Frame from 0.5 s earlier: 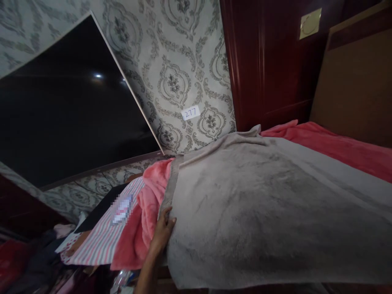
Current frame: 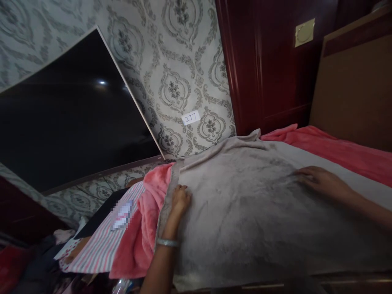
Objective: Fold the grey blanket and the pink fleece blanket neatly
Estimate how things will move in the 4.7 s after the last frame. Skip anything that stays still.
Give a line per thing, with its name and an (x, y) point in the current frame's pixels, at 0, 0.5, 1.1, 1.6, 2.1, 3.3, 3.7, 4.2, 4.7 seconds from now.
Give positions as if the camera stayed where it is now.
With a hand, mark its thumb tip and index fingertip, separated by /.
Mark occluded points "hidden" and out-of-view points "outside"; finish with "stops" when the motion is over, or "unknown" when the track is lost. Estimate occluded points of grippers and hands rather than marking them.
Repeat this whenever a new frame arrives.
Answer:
grey fleece blanket: (260, 214) (246, 208) (247, 209) (246, 211) (247, 210) (247, 210) (248, 210) (246, 212) (244, 214)
left hand: (188, 195)/(186, 187) (198, 183)/(196, 179) (195, 182)/(198, 182) (192, 179)/(195, 179) (200, 187)/(203, 183) (181, 177)/(181, 177) (207, 188)/(206, 182) (197, 180)/(201, 181) (199, 179)/(199, 181)
right hand: (300, 177)/(294, 175) (266, 175)/(265, 171) (267, 173)/(267, 174) (266, 170)/(266, 172) (270, 168)/(266, 169) (270, 170)/(271, 172) (270, 170)/(270, 170) (269, 169)/(267, 170) (265, 169)/(261, 170)

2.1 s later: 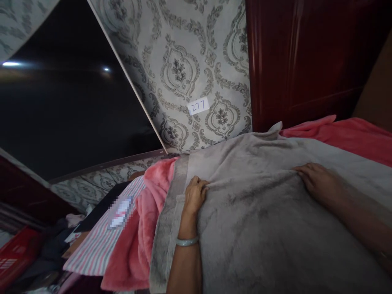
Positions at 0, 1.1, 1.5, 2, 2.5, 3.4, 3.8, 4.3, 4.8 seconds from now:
grey fleece blanket: (263, 222) (263, 221) (264, 221) (262, 225) (260, 227) (267, 224) (266, 222) (268, 221) (272, 225)
left hand: (206, 188)/(210, 183) (184, 175)/(184, 174) (214, 190)/(213, 182) (203, 180)/(207, 181) (205, 180)/(205, 181) stops
right hand: (298, 172)/(291, 172) (298, 174)/(297, 176) (297, 174)/(296, 174) (296, 173)/(291, 173) (291, 173)/(283, 173) (320, 161)/(308, 162) (319, 160)/(310, 159) (326, 172)/(316, 164) unknown

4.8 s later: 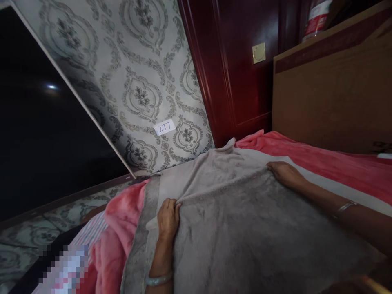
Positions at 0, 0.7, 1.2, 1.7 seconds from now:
grey fleece blanket: (242, 233) (251, 239) (248, 205) (241, 212)
left hand: (178, 203)/(178, 205) (156, 205)/(155, 209) (19, 170)/(25, 183) (125, 166)/(123, 166)

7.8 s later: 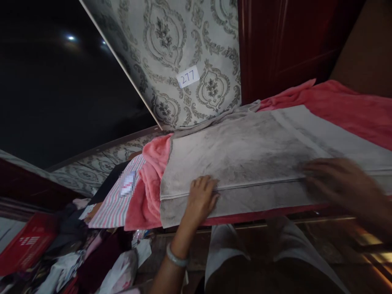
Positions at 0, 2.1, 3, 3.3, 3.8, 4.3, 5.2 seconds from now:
grey fleece blanket: (257, 155) (254, 154) (255, 155) (241, 152) stops
left hand: (212, 192)/(215, 182) (165, 198)/(171, 195) (178, 180)/(182, 176) (228, 158)/(225, 146) (234, 164)/(229, 150) (215, 148)/(211, 141) (213, 141)/(207, 136)
right hand: (307, 175)/(298, 171) (352, 171)/(335, 163) (326, 160)/(314, 149) (253, 154)/(249, 142) (238, 144)/(236, 137) (233, 152)/(229, 143) (233, 145)/(230, 137)

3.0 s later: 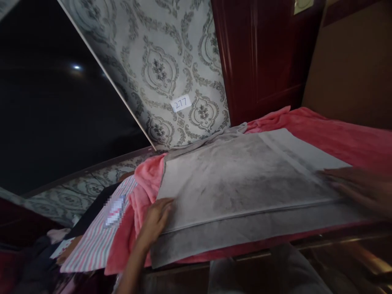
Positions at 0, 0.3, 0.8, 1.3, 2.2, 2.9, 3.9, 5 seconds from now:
grey fleece blanket: (248, 178) (235, 175) stops
left hand: (171, 207)/(177, 201) (223, 181)/(220, 167) (230, 187)/(223, 172) (210, 169)/(206, 161) (207, 162)/(201, 157) (199, 161)/(191, 159) (227, 157)/(222, 151) (205, 177)/(202, 169)
right hand: (316, 183)/(303, 171) (247, 175)/(242, 163) (232, 165)/(229, 158) (228, 172)/(224, 164) (227, 166)/(224, 158) (267, 140)/(272, 136) (231, 156)/(226, 151) (229, 162)/(228, 155)

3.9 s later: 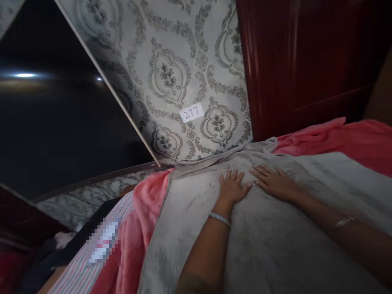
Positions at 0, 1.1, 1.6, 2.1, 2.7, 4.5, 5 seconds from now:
grey fleece blanket: (257, 219) (257, 219) (257, 219) (257, 219) (257, 219) (276, 226) (275, 238)
left hand: (251, 184)/(243, 173) (220, 212)/(215, 196) (214, 209)/(212, 195) outside/(289, 262) outside/(294, 274) outside/(152, 267) outside
right hand: (256, 182)/(248, 172) (255, 193)/(251, 180) (371, 232)/(357, 205) (376, 233)/(361, 205) (328, 276)/(304, 239) unknown

